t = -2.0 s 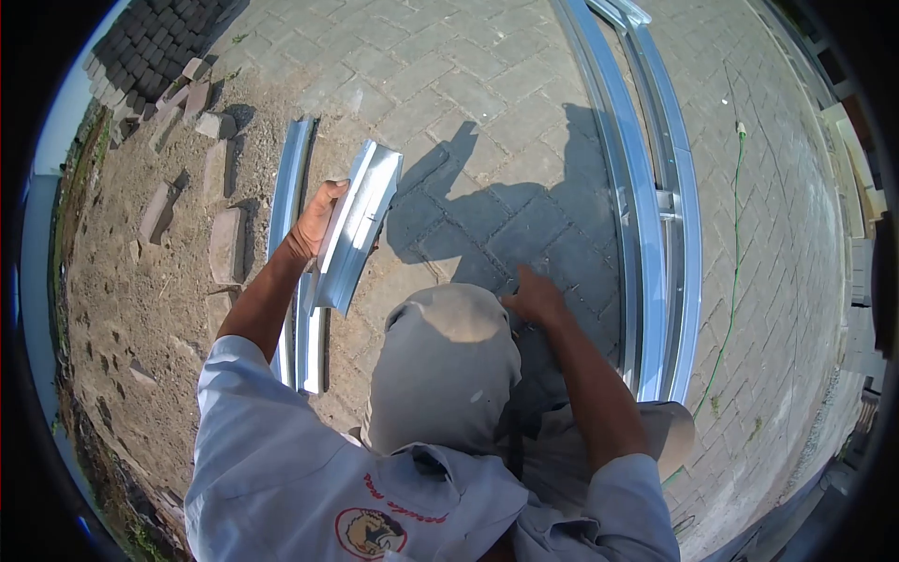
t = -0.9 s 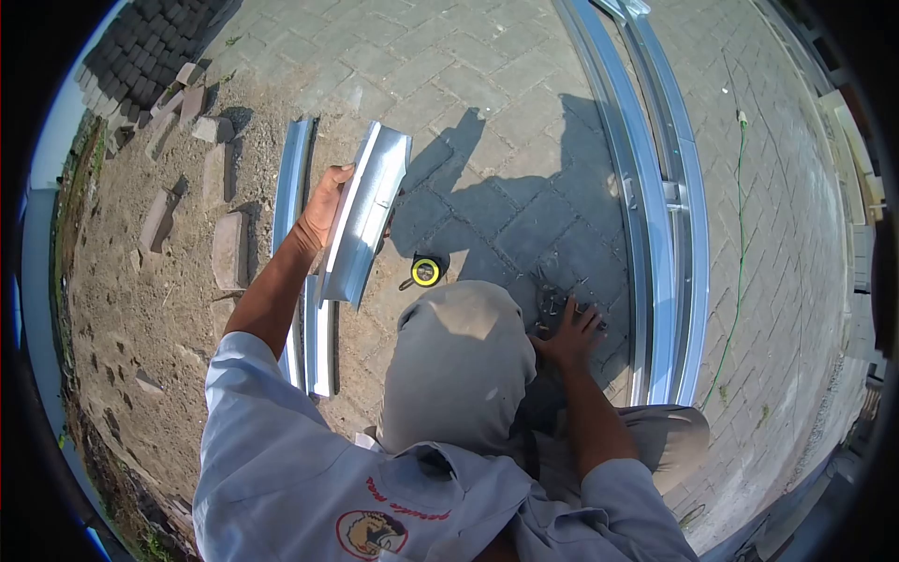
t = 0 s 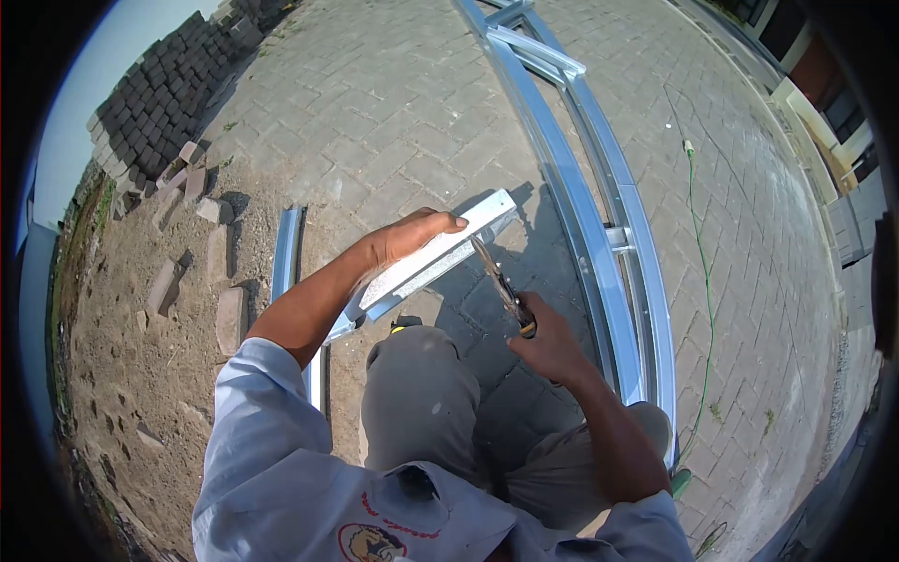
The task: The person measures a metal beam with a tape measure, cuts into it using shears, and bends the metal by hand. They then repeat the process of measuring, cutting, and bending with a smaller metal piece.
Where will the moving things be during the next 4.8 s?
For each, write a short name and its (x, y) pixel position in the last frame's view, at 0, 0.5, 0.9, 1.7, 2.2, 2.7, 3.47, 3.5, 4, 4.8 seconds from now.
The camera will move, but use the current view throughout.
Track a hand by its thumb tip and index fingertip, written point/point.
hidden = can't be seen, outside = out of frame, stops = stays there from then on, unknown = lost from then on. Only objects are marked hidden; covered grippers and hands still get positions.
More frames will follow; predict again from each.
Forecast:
short silver metal channel: (435, 257) (451, 267) (447, 265) (447, 261) (443, 254) (458, 253) (469, 260) (467, 261) (454, 272) (447, 273)
black-handled tin snips: (506, 291) (524, 297) (523, 293) (516, 302) (515, 301) (521, 313) (520, 322) (519, 323) (517, 325) (502, 333)
left hand: (460, 224)/(461, 246) (483, 233)/(479, 258) (482, 268)/(477, 255) (458, 277)/(482, 241) (441, 277)/(462, 237) (452, 278)/(470, 243) (449, 280)/(481, 242) (447, 282)/(479, 245) (442, 289)/(460, 271) (430, 292)/(454, 270)
right hand: (513, 340)/(518, 303) (524, 339)/(532, 305) (519, 333)/(530, 312) (511, 336)/(516, 320) (511, 331)/(515, 318) (520, 347)/(526, 335) (516, 349)/(518, 342) (515, 350)/(517, 343) (507, 343)/(512, 347) (501, 351)/(503, 348)

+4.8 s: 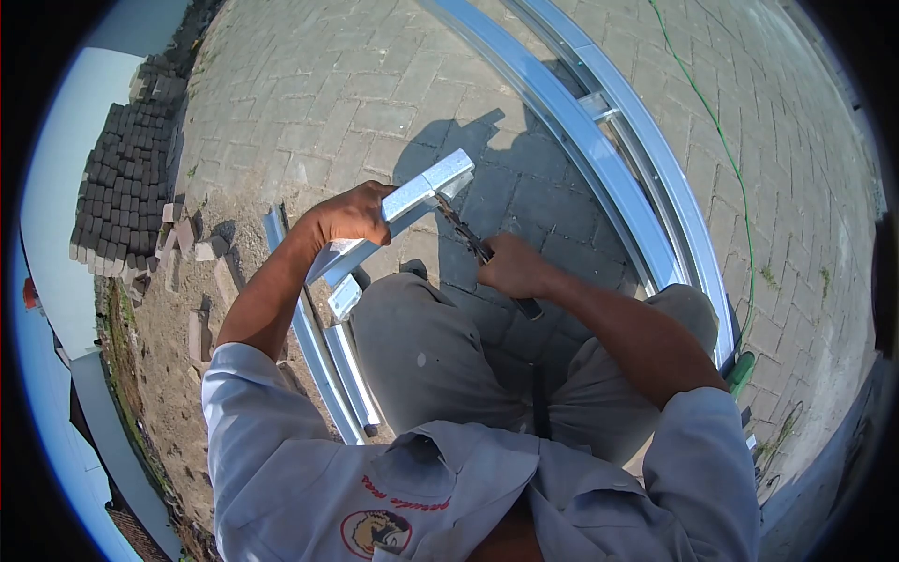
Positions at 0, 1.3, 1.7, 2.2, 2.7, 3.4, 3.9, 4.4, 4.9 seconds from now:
short silver metal channel: (396, 212) (353, 232) (350, 262) (355, 260) (350, 298) (347, 337) (298, 167) (351, 90) outside
black-handled tin snips: (482, 251) (531, 138) (510, 160) (519, 185) (501, 227) (489, 249) (463, 75) (624, 10) (505, 44)
small silver metal offcut: hidden hidden hidden hidden hidden (394, 254) (362, 26) outside hidden
left hand: (383, 239)/(407, 206) (350, 216)/(375, 226) (365, 252)/(387, 259) (335, 300)/(350, 277) (337, 334)/(341, 304) (349, 351)/(364, 325) (297, 168)/(315, 148) (370, 143)/(386, 43) outside
right hand: (484, 273)/(491, 267) (577, 155)/(545, 101) (551, 163)/(504, 122) (557, 196)/(523, 148) (530, 252)/(505, 199) (519, 270)/(499, 221) (499, 133)/(509, 74) (660, 45)/outside (475, 109)/(506, 67)

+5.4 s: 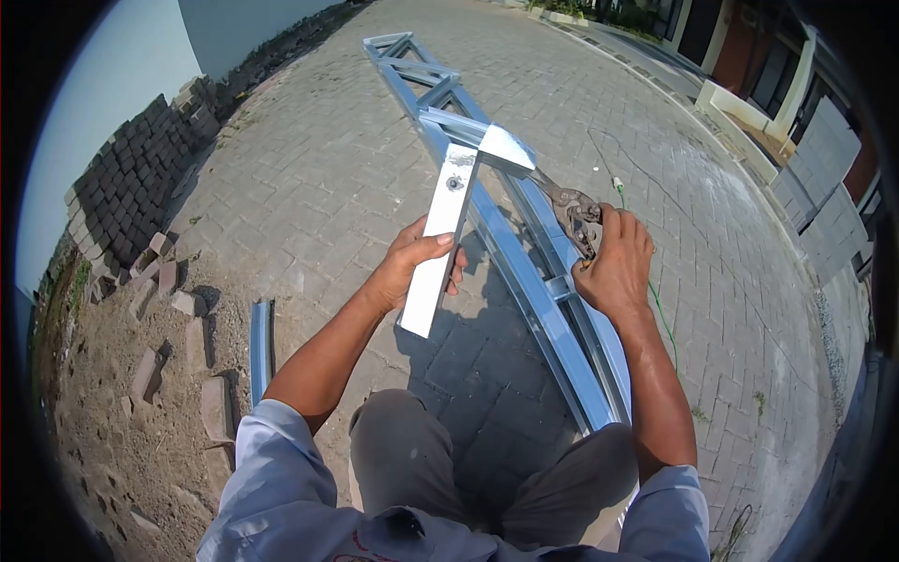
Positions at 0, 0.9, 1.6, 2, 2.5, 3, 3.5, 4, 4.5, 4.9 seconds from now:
short silver metal channel: (440, 239) (440, 277) (498, 219) (438, 265) (432, 295) (502, 223) (491, 166) (437, 133) (420, 241) (460, 169)
black-handled tin snips: (580, 221) (599, 248) (545, 239) (621, 194) (617, 247) (556, 271) (566, 179) (619, 100) (614, 178) (562, 182)
small silver metal offcut: (507, 150) (539, 214) (542, 150) (555, 180) (559, 245) (570, 170) (558, 89) (558, 39) (549, 178) (541, 95)
left hand: (448, 234)/(459, 227) (454, 291)/(462, 260) (520, 242)/(492, 206) (455, 290)/(459, 241) (440, 322)/(454, 273) (515, 262)/(484, 217) (512, 173)/(486, 143) (451, 139)/(454, 113) (425, 258)/(436, 220) (482, 198)/(449, 138)
right hand: (590, 259)/(606, 207) (619, 269)/(616, 227) (539, 281)/(563, 245) (647, 202)/(641, 158) (634, 246)/(631, 213) (528, 287)/(551, 251) (553, 220)/(581, 185) (643, 144)/(644, 92) (647, 172)/(629, 134) (562, 224)/(575, 179)

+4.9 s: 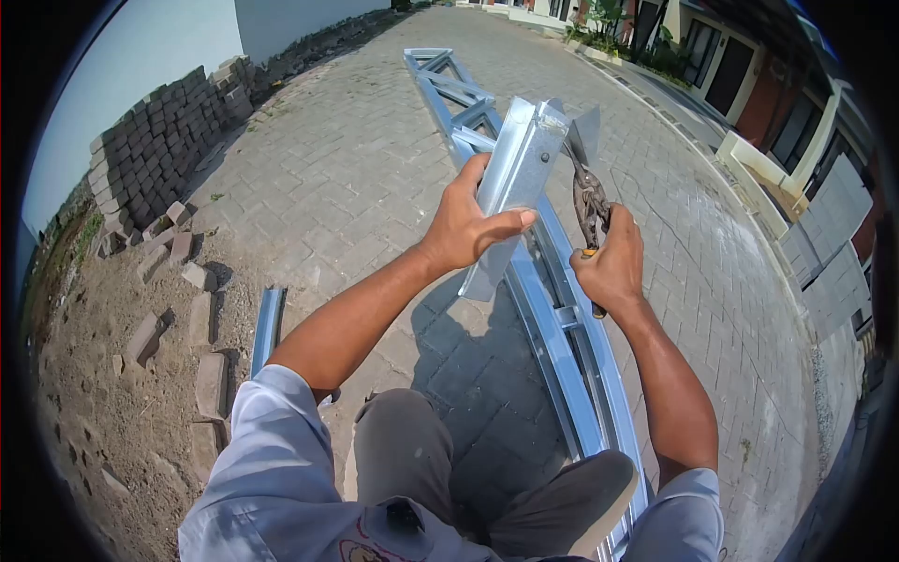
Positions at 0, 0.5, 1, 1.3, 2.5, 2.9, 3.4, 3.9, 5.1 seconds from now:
short silver metal channel: (511, 190) (540, 178) (545, 176) (456, 237) (347, 261) (350, 258) (420, 287) (434, 313) (416, 338)
black-handled tin snips: (593, 215) (579, 222) (579, 226) (632, 227) (494, 316) (456, 309) (497, 313) (514, 347) (527, 345)
small silver metal offcut: (584, 135) (604, 130) (609, 131) (577, 202) (463, 264) (353, 378) stops
left hand: (530, 218)/(503, 161) (566, 214)/(527, 157) (569, 210)/(522, 146) (474, 247)/(477, 195) (364, 285)/(332, 247) (351, 306)/(326, 254) (398, 323)/(401, 269) (405, 346)/(423, 301) (390, 354)/(430, 336)
right hand: (587, 253)/(604, 214) (565, 250)/(590, 217) (565, 254)/(588, 221) (655, 243)/(650, 205) (501, 342)/(510, 314) (462, 339)/(466, 300) (510, 345)/(513, 298) (524, 378)/(526, 346) (533, 372)/(532, 339)

